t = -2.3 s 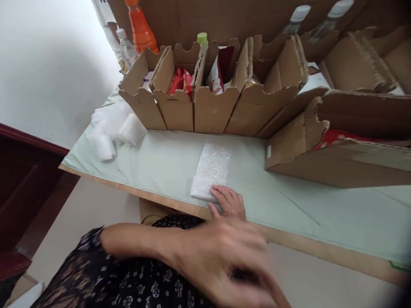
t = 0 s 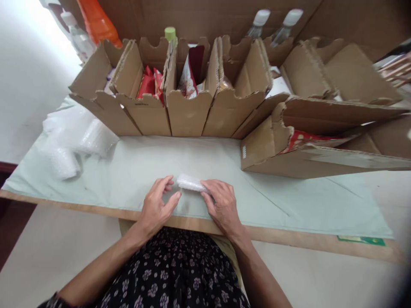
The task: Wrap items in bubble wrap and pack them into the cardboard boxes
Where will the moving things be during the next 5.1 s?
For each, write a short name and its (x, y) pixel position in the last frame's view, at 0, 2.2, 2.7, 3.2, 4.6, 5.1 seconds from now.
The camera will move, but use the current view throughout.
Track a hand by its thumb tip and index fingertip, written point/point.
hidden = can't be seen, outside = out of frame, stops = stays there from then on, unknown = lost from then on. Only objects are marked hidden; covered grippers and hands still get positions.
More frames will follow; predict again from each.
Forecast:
bubble wrap sheet: (191, 183) (293, 156) (283, 159) (283, 159) (283, 159) hidden
cardboard box with red and pink snack packets: (324, 141) (324, 141) (324, 141) (332, 156) (287, 199) (344, 158)
right hand: (202, 192)/(196, 183) (305, 152)/(297, 152) outside (344, 186)/(348, 177) unknown

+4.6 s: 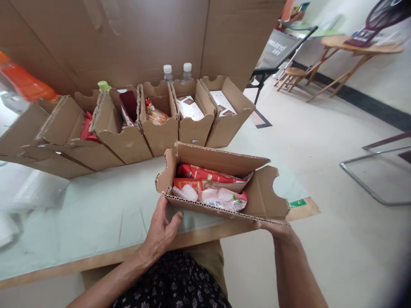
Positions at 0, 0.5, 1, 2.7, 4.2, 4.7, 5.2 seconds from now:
cardboard box with red and pink snack packets: (220, 190) (249, 148) (271, 117) (239, 111) stops
cardboard box with white carton: (225, 110) (225, 110) (225, 110) (284, 203) (180, 147) (174, 148) (174, 148)
bubble wrap sheet: hidden hidden hidden hidden (43, 186) (43, 186) (61, 196)
left hand: (179, 210)/(176, 193) (223, 191)/(223, 165) (185, 218)/(193, 203) (222, 205)/(214, 171) (160, 191)/(145, 168) (28, 211)/(6, 197) (9, 210)/(18, 203)

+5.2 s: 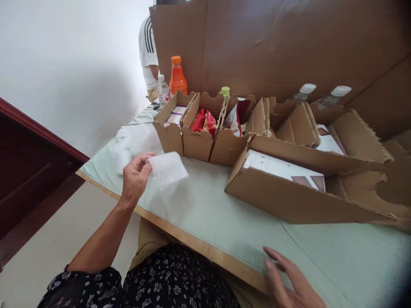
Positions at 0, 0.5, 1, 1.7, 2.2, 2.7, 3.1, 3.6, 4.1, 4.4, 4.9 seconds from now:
bubble wrap sheet: (167, 168) (227, 221) (243, 230) (236, 232) (233, 230) (236, 234) (213, 218) (206, 197) (202, 191) (206, 205) (206, 205)
left hand: (151, 163)/(153, 161) (206, 207)/(208, 202) (221, 227)/(219, 229) (198, 200)/(203, 183) (205, 230)/(214, 216) (187, 209)/(185, 207) (198, 175)/(201, 159) (195, 225)/(202, 219) (193, 213)/(192, 193) (193, 232)/(199, 228) (193, 225)/(195, 211)
right hand: (267, 263)/(265, 248) (245, 228)/(244, 223) (270, 245)/(267, 240) (316, 276)/(355, 276) (287, 265)/(287, 250) (306, 273)/(308, 274) (223, 271)/(221, 261) (228, 252)/(215, 242) (215, 225)/(206, 219) (210, 231)/(204, 226) (211, 232)/(202, 224)

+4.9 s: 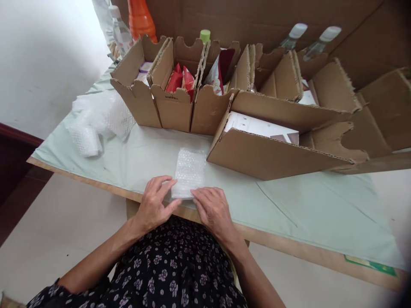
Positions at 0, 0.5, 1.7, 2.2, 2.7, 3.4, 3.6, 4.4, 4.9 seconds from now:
cardboard box with white carton: (276, 137) (276, 137) (276, 137) (276, 137) (276, 137) (276, 143) (275, 155) (259, 156) (374, 224)
bubble wrap sheet: (189, 175) (190, 176) (221, 220) (361, 145) (341, 145) (319, 146) stops
left hand: (177, 195)/(178, 182) (180, 189)/(182, 178) (206, 218)/(220, 217) (204, 191)/(211, 189) (203, 190)/(210, 190) (231, 160)/(219, 127) (232, 182)/(222, 150) (206, 190)/(198, 160) (277, 181)/(289, 156)
right hand: (195, 198)/(187, 193) (196, 194)/(190, 186) (224, 226)/(216, 208) (387, 136)/(380, 133) (311, 145)/(304, 147) (322, 177)/(329, 158) (291, 186)/(297, 174) (285, 197)/(297, 184) (324, 254)/(405, 271)

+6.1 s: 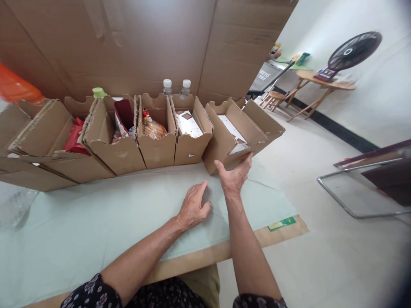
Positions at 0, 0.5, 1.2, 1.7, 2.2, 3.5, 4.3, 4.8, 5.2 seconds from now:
cardboard box with white carton: (232, 137) (229, 133) (222, 129) stops
cardboard box with white carton: (191, 130) (191, 130) (191, 130) (221, 187) (239, 237) (148, 179) (148, 167) stops
bubble wrap sheet: hidden hidden hidden hidden hidden outside outside (25, 234) (94, 252)
left hand: (207, 203)/(208, 182) (206, 203)/(209, 183) (207, 204)/(210, 184) (171, 211)/(168, 195) (184, 239)/(176, 202) (123, 212)/(113, 194) outside (27, 256)/(38, 256) (90, 296)/(107, 282)
right hand: (216, 161)/(252, 153) (214, 169)/(222, 158) (205, 154)/(209, 134) (248, 219)/(239, 211) (259, 260)/(281, 223) (191, 199)/(190, 187) (183, 207)/(185, 199) (180, 211)/(179, 204) (128, 260)/(104, 257)

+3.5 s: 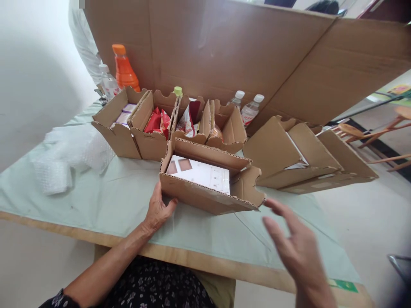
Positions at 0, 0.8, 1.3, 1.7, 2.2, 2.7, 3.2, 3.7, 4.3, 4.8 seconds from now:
cardboard box with white carton: (209, 178) (207, 167) stops
bubble wrap sheet: (96, 152) (96, 152) (110, 186) (147, 220) (150, 222) (134, 199) (119, 181) (103, 174) (82, 191) (82, 191)
long bubble wrap strip: (54, 176) (54, 176) (54, 176) (54, 176) (54, 176) (54, 176) (54, 176) (51, 174) (34, 194) (190, 231)
left hand: (174, 198)/(168, 179) (95, 180)/(86, 172) (116, 203)/(117, 205) (150, 254)/(155, 249) (131, 259)/(137, 259) (114, 236)/(115, 229) (74, 179)/(76, 185) (44, 179)/(39, 178) (51, 204)/(43, 199) (121, 248)/(125, 237)
right hand: (258, 213)/(254, 200) (223, 215)/(223, 208) (223, 218)/(221, 211) (170, 239)/(157, 228) (172, 238)/(158, 234) (149, 217)/(136, 216) (125, 197)/(111, 194) (114, 182)/(101, 183) (95, 212)/(97, 183) unknown

